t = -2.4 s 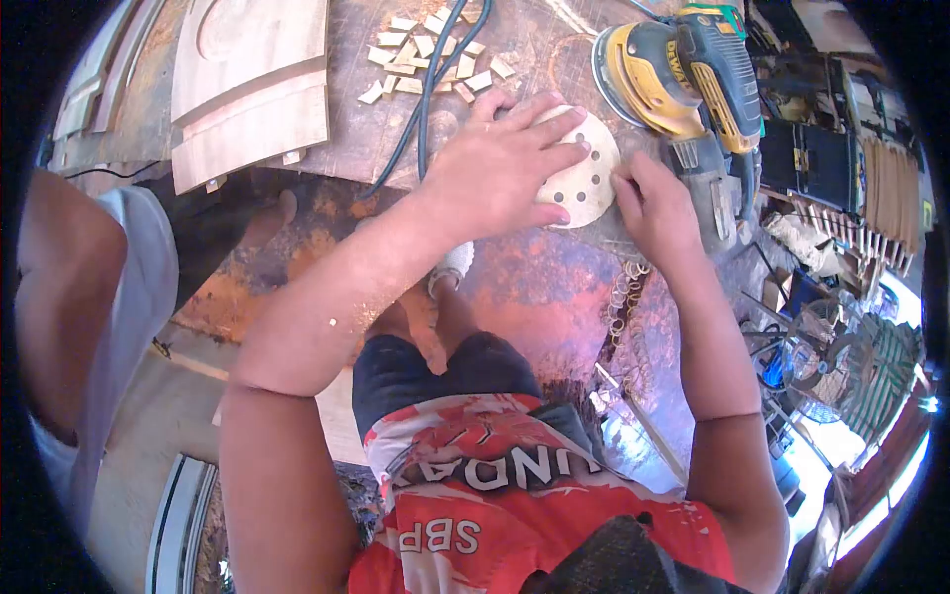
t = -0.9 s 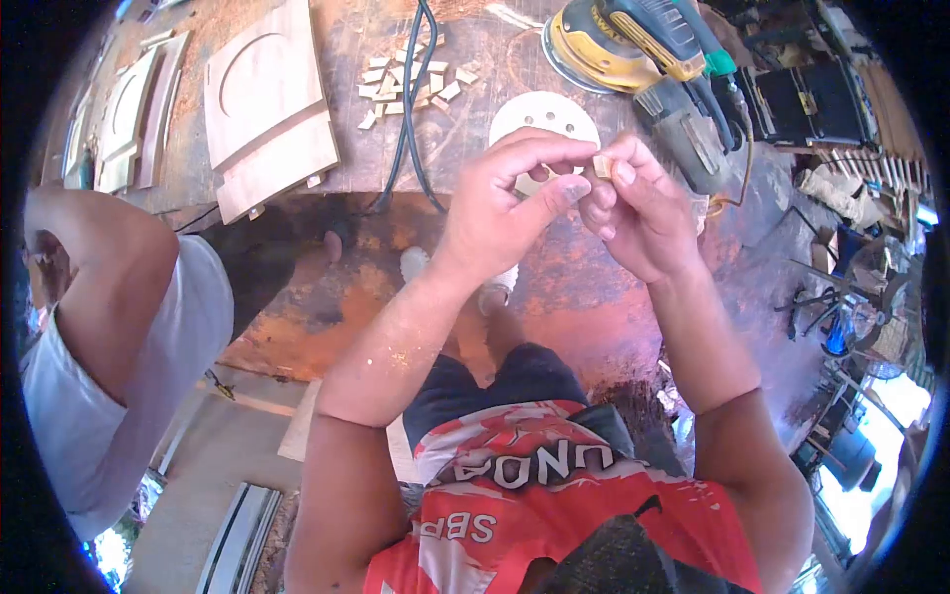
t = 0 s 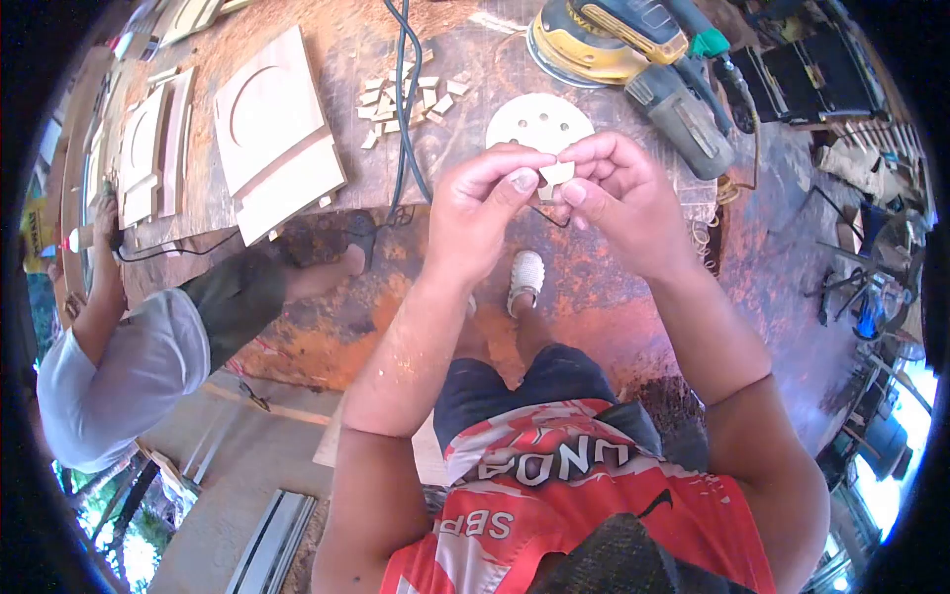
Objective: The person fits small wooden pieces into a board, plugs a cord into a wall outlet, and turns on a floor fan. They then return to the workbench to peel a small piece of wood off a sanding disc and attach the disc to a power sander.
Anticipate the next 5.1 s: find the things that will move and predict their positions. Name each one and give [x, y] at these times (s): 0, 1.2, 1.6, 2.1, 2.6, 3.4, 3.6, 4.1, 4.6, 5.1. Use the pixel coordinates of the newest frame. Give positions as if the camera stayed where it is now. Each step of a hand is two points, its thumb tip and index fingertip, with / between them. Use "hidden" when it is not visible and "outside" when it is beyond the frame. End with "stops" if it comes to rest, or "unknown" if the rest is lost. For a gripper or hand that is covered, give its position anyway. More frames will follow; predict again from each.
small wooden piece: [557, 174] [596, 126] hidden hidden hidden hidden hidden hidden hidden hidden
left hand: [537, 174]/[544, 160] [545, 155]/[531, 119] [555, 160]/[530, 110] unknown
right hand: [568, 186]/[559, 159] [581, 123]/[581, 111] [555, 110]/[559, 103] [561, 116]/[567, 110] [547, 108]/[547, 104] [547, 112]/[548, 105] [565, 111]/[565, 109] [546, 103]/[548, 90] [544, 106]/[545, 94] [652, 205]/[656, 201]

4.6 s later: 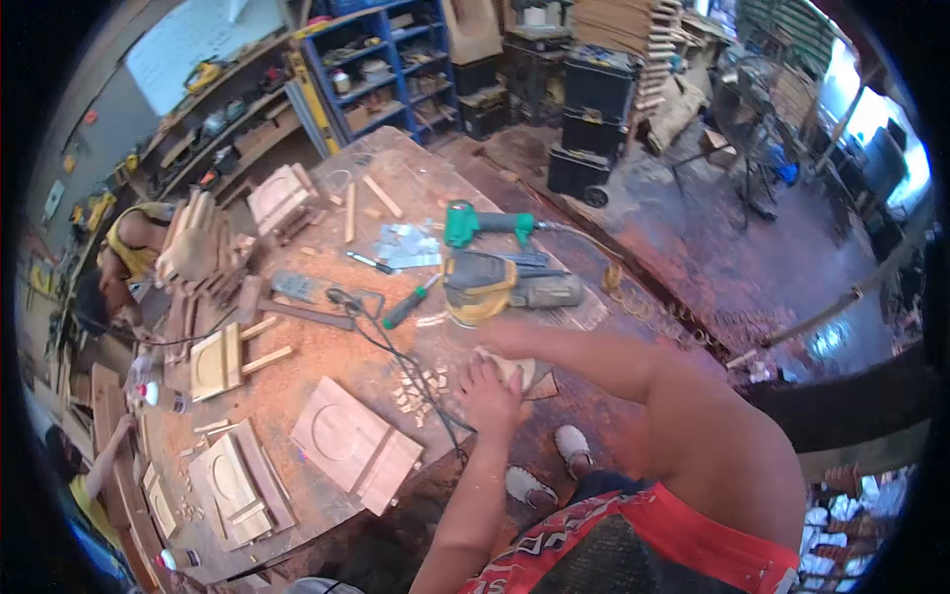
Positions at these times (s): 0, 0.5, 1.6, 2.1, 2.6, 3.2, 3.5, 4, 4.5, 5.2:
black power cord with plug: hidden hidden hidden hidden [638, 49] [568, 61] [564, 58] [557, 57] [518, 36] [459, 10]
left hand: [516, 369]/[486, 360] [517, 369]/[486, 357] [577, 166]/[565, 150] [607, 171]/[594, 169] [580, 190]/[568, 190] [547, 172]/[538, 183] [525, 141]/[517, 149] [484, 167]/[474, 175] [417, 121]/[413, 129] [420, 137]/[417, 146]
right hand: [485, 346]/[480, 340] [565, 343]/[566, 338] [709, 173]/[707, 174] [694, 134]/[692, 138] [618, 64]/[617, 65] [572, 56]/[570, 54] [570, 55]/[569, 53] [569, 54]/[573, 53] [540, 33]/[544, 31] [459, 10]/[464, 9]

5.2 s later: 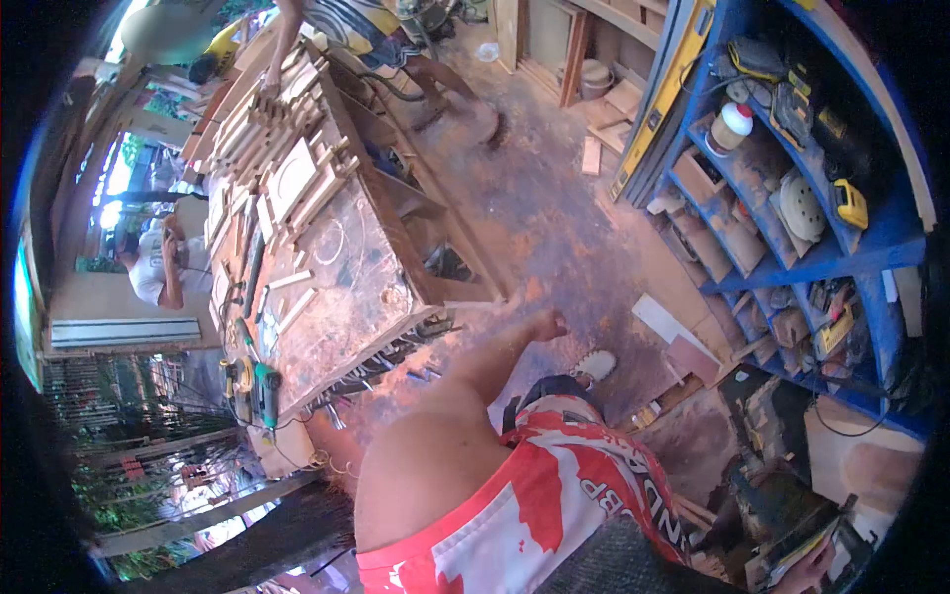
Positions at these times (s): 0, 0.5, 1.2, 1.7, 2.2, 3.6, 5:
left hand: [565, 331]/[561, 321] [546, 314]/[543, 312] [656, 309]/[655, 307] [729, 349]/[725, 345] [714, 415]/[706, 403] [766, 395]/[759, 388] [766, 410]/[768, 411]
right hand: [827, 535]/[825, 542] [819, 555]/[833, 547] unknown

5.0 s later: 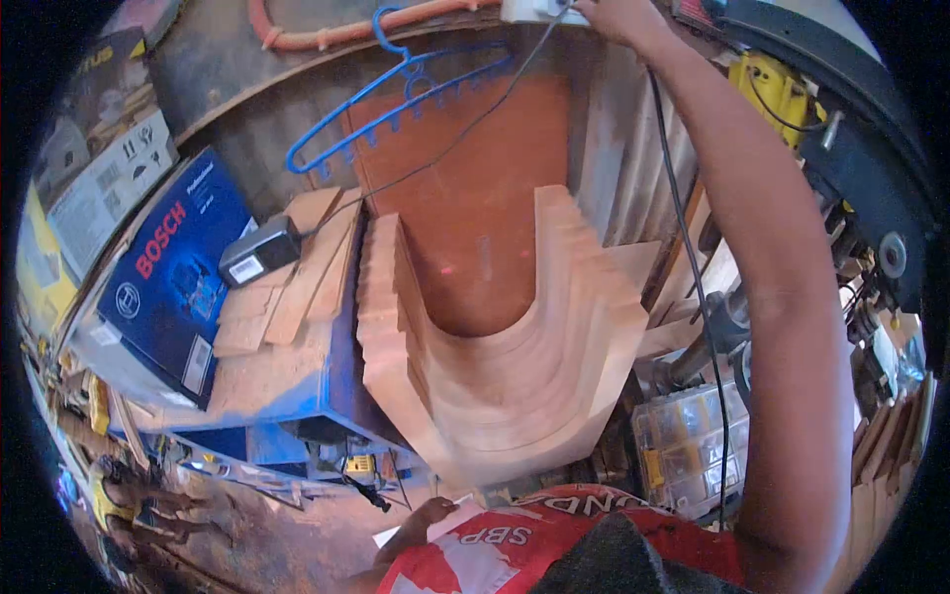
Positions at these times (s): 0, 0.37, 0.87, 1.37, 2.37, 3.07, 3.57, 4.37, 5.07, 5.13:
left hand: [457, 506]/[465, 500] [458, 502]/[464, 498] [450, 515]/[449, 512] [462, 480]/[460, 478] [460, 480]/[460, 475] [451, 497]/[453, 489] [450, 506]/[453, 497] [441, 520]/[442, 510] unknown
right hand: [577, 7]/[602, 12] [580, 19]/[592, 18] [580, 9]/[589, 13] [581, 3]/[586, 12] [573, 6]/outside [585, 11]/[589, 9] [593, 12]/[597, 14] [583, 22]/[587, 8] [360, 574]/[357, 571] outside

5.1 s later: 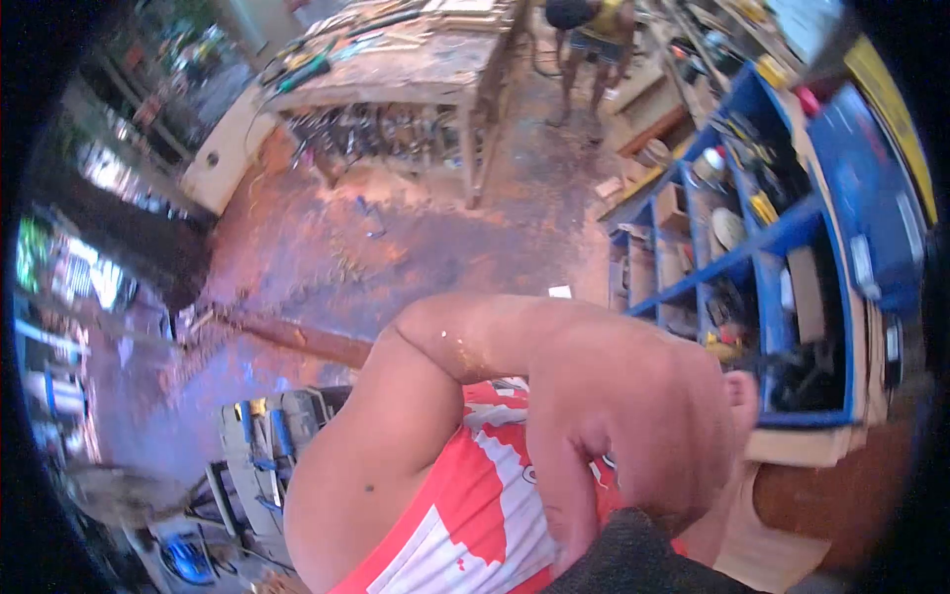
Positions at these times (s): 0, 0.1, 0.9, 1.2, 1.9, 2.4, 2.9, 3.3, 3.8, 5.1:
left hand: [501, 542]/[597, 510] [439, 496]/[523, 452] [283, 229]/[287, 232] [313, 328]/[323, 339] [224, 377]/[231, 380] [223, 444]/[231, 446] [230, 477]/[240, 479] [217, 462]/[224, 465] [226, 456]/[233, 458] [195, 428]/[203, 434]
right hand: [725, 381]/[727, 378] [670, 362]/[672, 360] [330, 147]/[328, 146] [269, 161]/[267, 162] [248, 220]/[250, 217] [143, 367]/[145, 365] [197, 327]/[202, 322] [211, 316]/[217, 310] [196, 306]/[201, 302] [187, 294]/[191, 290]

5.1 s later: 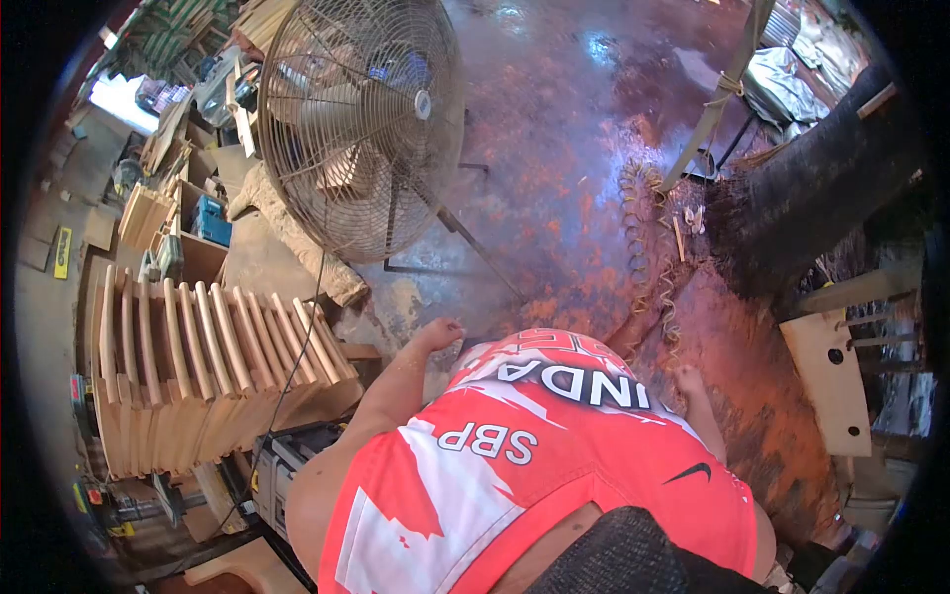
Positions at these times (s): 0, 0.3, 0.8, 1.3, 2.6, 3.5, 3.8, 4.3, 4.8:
left hand: [464, 329]/[459, 327] [464, 332]/[459, 330] [466, 336]/[460, 334] [466, 337]/[462, 335] [450, 357]/[445, 354] [440, 367]/[437, 366] [447, 360]/[442, 359] [478, 332]/[472, 329] [504, 320]/[497, 319]
right hand: [675, 366]/[674, 375] [670, 378]/[669, 384] [672, 380]/[671, 382] [671, 383]/[670, 386] [665, 327]/[666, 331] [657, 336]/[659, 341] [656, 334]/[656, 338] [663, 372]/[662, 377] [669, 379]/[668, 383]

